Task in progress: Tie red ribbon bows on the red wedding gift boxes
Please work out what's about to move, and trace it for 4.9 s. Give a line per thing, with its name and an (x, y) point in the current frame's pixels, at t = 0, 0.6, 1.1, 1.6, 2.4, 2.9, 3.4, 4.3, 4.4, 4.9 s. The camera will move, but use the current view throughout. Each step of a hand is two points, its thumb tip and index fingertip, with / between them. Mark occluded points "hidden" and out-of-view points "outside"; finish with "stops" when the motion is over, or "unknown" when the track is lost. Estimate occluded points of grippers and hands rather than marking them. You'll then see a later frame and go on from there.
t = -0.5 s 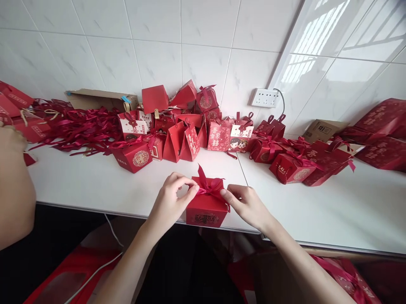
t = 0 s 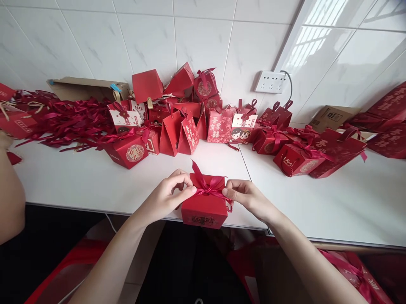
red gift box with ribbon bow: (205, 201) (207, 201) (205, 201) (207, 201) (207, 205) (208, 206) (210, 209) (210, 197) stops
left hand: (194, 187)/(188, 194) (189, 189)/(183, 192) (190, 181)/(176, 194) (189, 186)/(178, 200) (203, 168)/(200, 173) (208, 175)/(206, 178) (203, 181)/(205, 185) (200, 219)/(201, 222) (211, 250)/(214, 254) (191, 202)/(197, 191)
right hand: (221, 189)/(231, 200) (226, 187)/(233, 201) (223, 191)/(238, 210) (228, 192)/(238, 208) (218, 166)/(218, 177) (211, 173)/(212, 178) (219, 173)/(221, 181) (238, 201)/(238, 177) (245, 192)/(247, 174) (220, 218)/(228, 181)

